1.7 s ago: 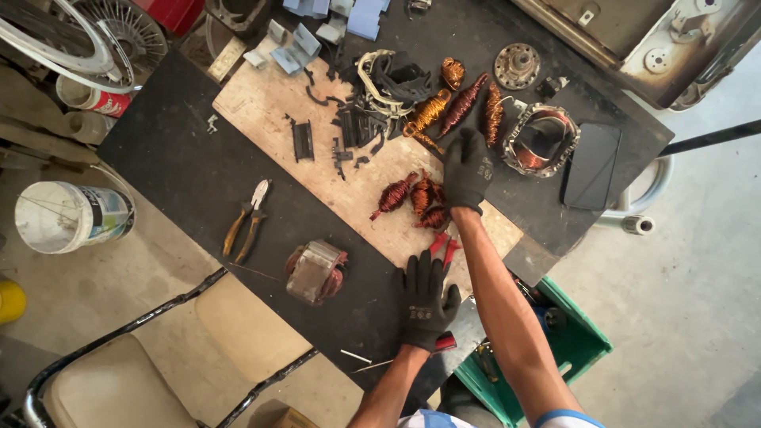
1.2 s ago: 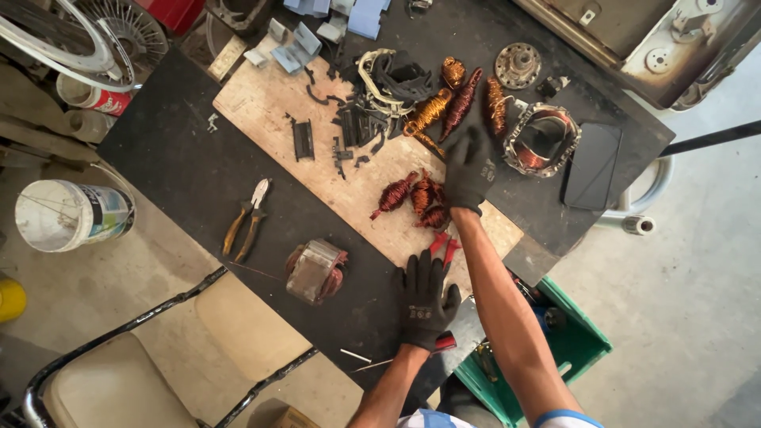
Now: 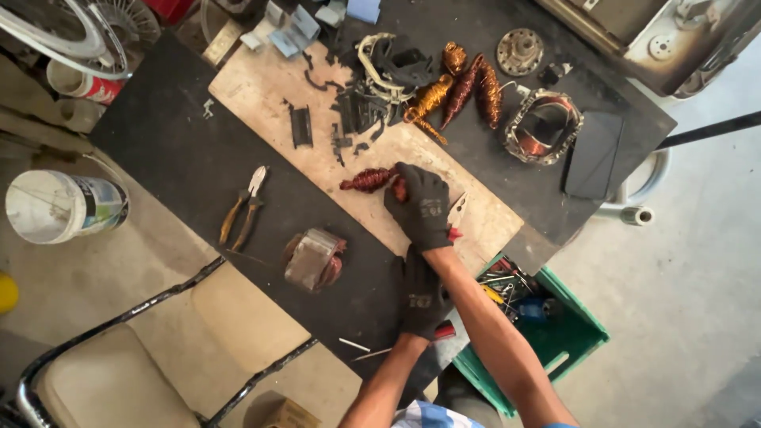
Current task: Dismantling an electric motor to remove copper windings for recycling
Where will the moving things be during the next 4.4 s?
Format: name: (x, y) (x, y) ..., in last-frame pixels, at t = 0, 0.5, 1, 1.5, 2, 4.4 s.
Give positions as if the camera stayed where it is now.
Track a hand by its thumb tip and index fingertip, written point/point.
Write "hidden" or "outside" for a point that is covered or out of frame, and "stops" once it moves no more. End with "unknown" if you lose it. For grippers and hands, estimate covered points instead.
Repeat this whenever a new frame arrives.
bunch of small copper wire bundles: (395, 185) (406, 194) (419, 197) (417, 191) (422, 190) (380, 209)
left hand: (450, 288)/(439, 258) (452, 284)/(441, 252) (403, 176)/(373, 144) (429, 200)/(406, 157) (430, 191)/(440, 174) (354, 187)/(390, 161)
right hand: (389, 195)/(399, 163) (448, 167)/(433, 167) (539, 312)/(526, 306) (527, 324)/(513, 322) (543, 337)/(530, 333) outside

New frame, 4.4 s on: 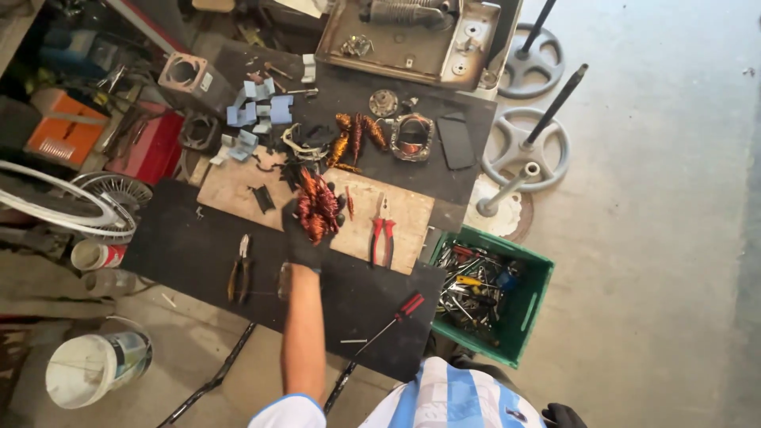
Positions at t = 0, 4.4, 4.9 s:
bunch of small copper wire bundles: (316, 206) (343, 206) (343, 206)
beige chair with metal frame: (268, 386) outside outside
right hand: (556, 405)/(547, 405) outside unknown

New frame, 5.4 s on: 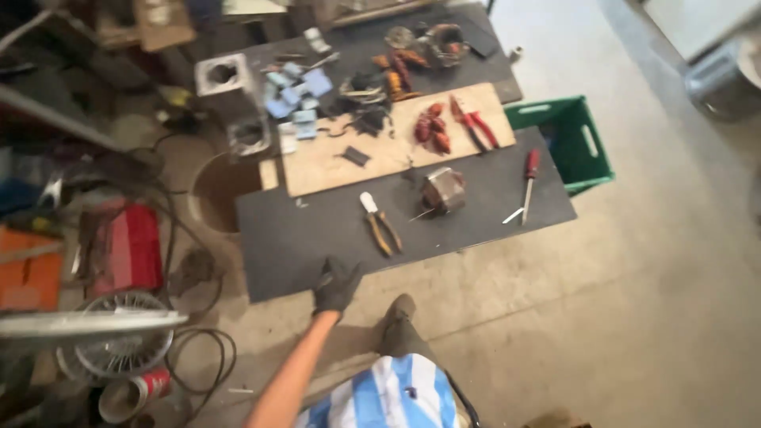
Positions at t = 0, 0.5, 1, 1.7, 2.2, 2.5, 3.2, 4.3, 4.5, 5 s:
yellow-handled pliers: (379, 224) (349, 232) (313, 228) stops
left hand: (350, 280)/(345, 268) (368, 246)/(339, 232) (410, 238)/(406, 228) (431, 219)/(419, 229) (434, 211)/(422, 218) (437, 211)/(431, 216) (402, 223)/(398, 217) (433, 205)/(419, 214) (433, 206)/(418, 213) (437, 209)/(427, 212)
right hand: (486, 401)/(488, 406) (511, 236)/(507, 239) (480, 192)/(476, 196) (463, 183)/(460, 189) (476, 176)/(473, 178) (460, 175)/(457, 174) (449, 182)/(445, 178) (457, 175)/(451, 176) (472, 181)/(467, 182) (463, 184)/(460, 183)

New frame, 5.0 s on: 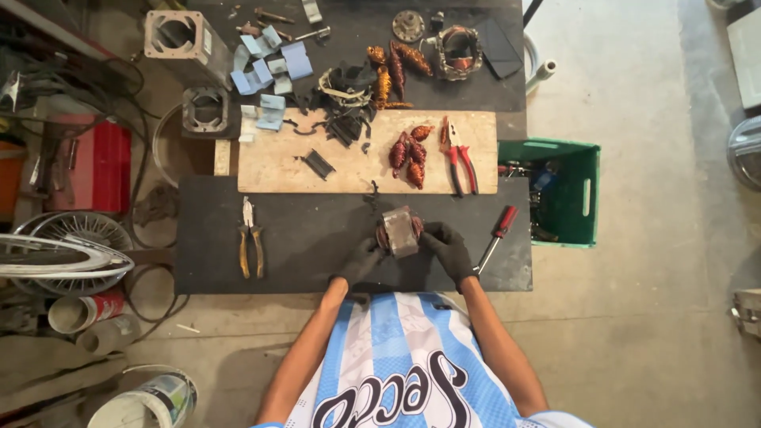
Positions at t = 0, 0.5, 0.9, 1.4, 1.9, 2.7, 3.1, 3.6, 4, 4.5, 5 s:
left hand: (389, 245)/(382, 239) (382, 219)/(363, 224) (390, 247)/(386, 239) (391, 243)/(385, 238) (393, 236)/(389, 231) (377, 214)/(372, 221) (386, 226)/(371, 227) (381, 232)/(372, 236) (386, 243)/(383, 240) (392, 242)/(385, 239) (393, 240)/(387, 240)
right hand: (418, 235)/(419, 229) (420, 234)/(422, 223) (420, 239)/(420, 224) (422, 238)/(422, 231) (422, 239)/(427, 233) (414, 225)/(411, 216) (411, 222)/(407, 213) (412, 223)/(411, 215) (427, 227)/(427, 222) (420, 237)/(424, 234) (419, 234)/(424, 233)

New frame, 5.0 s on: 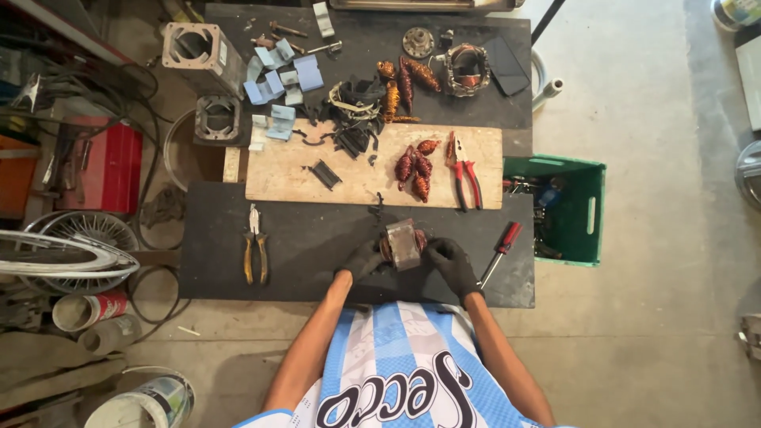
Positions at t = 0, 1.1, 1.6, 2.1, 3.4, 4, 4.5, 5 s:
left hand: (396, 251)/(390, 251) (378, 244)/(367, 244) (354, 241)/(348, 242) (370, 267)/(369, 258) (383, 259)/(373, 247) (384, 257)/(379, 251) (386, 255)/(381, 249) (373, 249)/(363, 247)
right hand: (422, 247)/(427, 246) (443, 237)/(447, 236) (412, 266)/(412, 248) (423, 260)/(430, 252) (411, 252)/(416, 238) (415, 260)/(419, 256) (416, 257)/(423, 256) (423, 248)/(429, 247)

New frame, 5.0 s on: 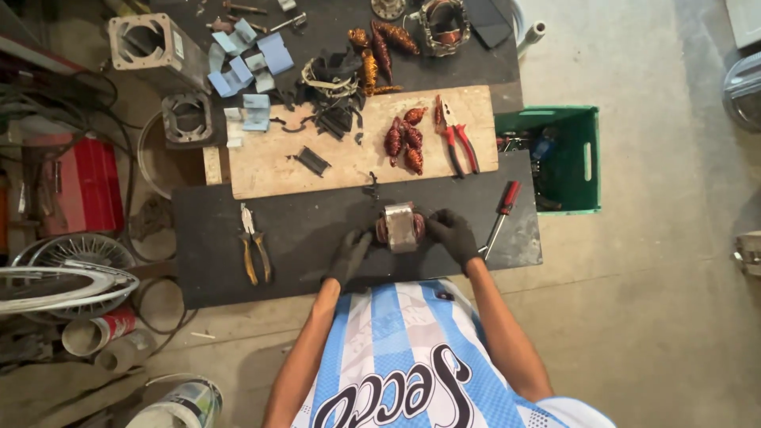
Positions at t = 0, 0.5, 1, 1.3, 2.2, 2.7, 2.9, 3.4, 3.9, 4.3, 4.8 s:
left hand: (373, 231)/(362, 230) (377, 217)/(364, 221) (375, 221)/(366, 219) (376, 228)/(368, 227) (378, 238)/(377, 235) (384, 238)/(384, 233) (380, 236)/(373, 231) (390, 227)/(380, 211) (417, 245)/(407, 208) (422, 241)/(405, 210) (424, 246)/(406, 210)
right hand: (424, 223)/(429, 220) (405, 227)/(404, 219) (408, 230)/(405, 224) (420, 225)/(422, 221) (417, 243)/(417, 241) (413, 237)/(419, 237) (425, 234)/(427, 235) (433, 226)/(434, 225) (423, 220)/(423, 219) (427, 222)/(428, 218) (427, 204)/(423, 203)

